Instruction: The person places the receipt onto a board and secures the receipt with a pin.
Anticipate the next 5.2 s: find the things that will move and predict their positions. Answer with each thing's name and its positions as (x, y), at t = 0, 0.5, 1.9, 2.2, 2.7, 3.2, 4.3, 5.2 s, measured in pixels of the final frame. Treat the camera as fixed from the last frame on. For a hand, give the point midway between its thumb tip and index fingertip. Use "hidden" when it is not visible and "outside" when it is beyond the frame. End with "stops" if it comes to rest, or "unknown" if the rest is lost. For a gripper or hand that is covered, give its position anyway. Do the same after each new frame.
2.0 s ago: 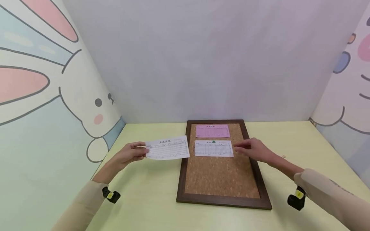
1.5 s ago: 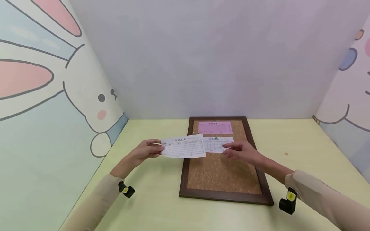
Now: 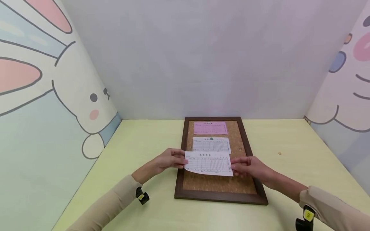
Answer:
white paper receipt: (208, 163) (211, 168) stops
small orange push pin: (280, 153) (280, 153) (280, 153) (280, 153) (279, 155) (279, 154) hidden (266, 150)
left hand: (187, 161) (192, 165) (196, 170) stops
right hand: (231, 167) (232, 169) (258, 150) (284, 151) (285, 157) (291, 152) unknown

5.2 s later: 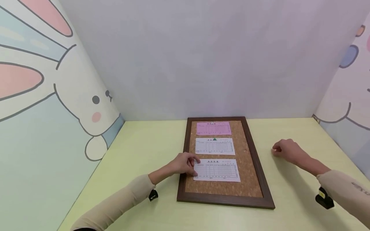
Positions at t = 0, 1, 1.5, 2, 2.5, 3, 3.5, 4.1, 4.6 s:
small orange push pin: (272, 151) (273, 153) (263, 147) (239, 154) (224, 163) (215, 159) stops
right hand: (279, 154) (277, 154) (266, 149) (241, 156) (225, 166) (215, 162) stops

